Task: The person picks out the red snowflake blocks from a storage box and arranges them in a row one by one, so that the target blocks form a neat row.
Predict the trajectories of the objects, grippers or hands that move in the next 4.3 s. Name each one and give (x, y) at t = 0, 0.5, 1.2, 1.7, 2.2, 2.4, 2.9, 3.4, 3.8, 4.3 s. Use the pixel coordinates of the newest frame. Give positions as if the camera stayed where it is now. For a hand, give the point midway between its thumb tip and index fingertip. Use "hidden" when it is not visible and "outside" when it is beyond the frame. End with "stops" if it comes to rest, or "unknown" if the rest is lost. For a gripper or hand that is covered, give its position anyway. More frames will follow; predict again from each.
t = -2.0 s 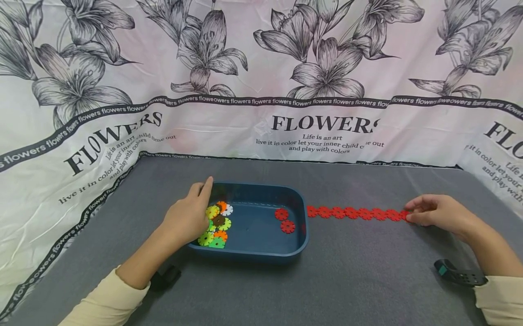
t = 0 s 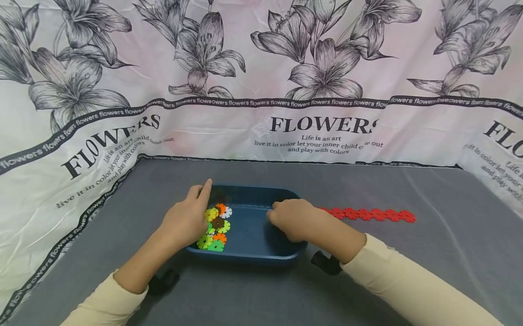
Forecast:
red snowflake block: hidden (274, 222) (270, 215) (277, 210) (300, 199) (309, 199) (334, 200) (380, 195) (412, 203) (436, 212)
right hand: (284, 226) (278, 222) (273, 211) (281, 207) (304, 196) (314, 196) (339, 196) (384, 192) (411, 201) (439, 209)

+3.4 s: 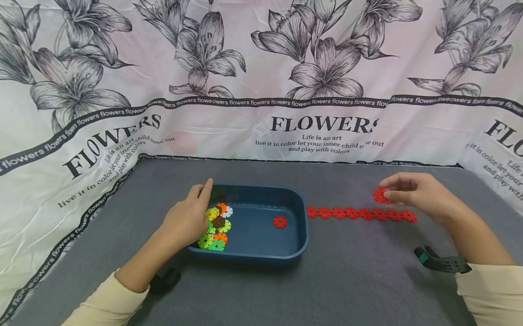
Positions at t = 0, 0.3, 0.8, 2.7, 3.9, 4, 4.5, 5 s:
red snowflake block: (381, 195) (412, 203) (437, 211) hidden (425, 216) stops
right hand: (384, 192) (412, 200) (440, 208) unknown

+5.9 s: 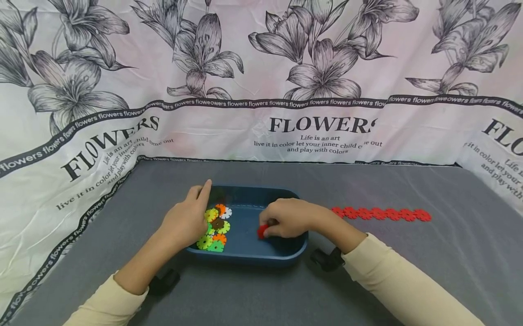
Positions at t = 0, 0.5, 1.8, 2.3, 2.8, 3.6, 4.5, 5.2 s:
red snowflake block: (263, 232) (270, 197) hidden hidden hidden (438, 214) stops
right hand: (270, 233) (278, 201) unknown

